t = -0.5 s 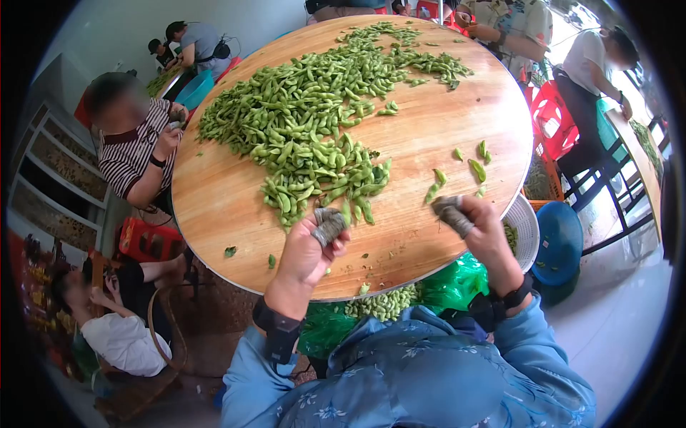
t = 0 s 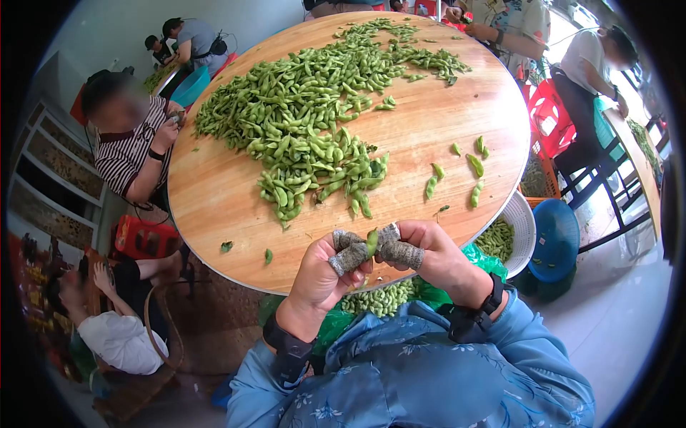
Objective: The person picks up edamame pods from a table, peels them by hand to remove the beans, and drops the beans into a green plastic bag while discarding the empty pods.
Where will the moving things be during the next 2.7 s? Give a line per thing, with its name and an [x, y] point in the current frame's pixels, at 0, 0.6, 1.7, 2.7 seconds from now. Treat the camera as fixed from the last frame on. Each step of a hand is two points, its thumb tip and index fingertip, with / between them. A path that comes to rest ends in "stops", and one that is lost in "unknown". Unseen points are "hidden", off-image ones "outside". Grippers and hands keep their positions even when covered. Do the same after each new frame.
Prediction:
green edamame pod: [372, 242] [369, 241] [388, 220] [492, 181]
left hand: [359, 248]/[360, 247] [358, 246]/[358, 243] [319, 254]/[332, 243] [318, 199]/[316, 192]
right hand: [385, 249]/[371, 247] [375, 247]/[367, 247] [396, 228]/[392, 220] [407, 211]/[410, 204]

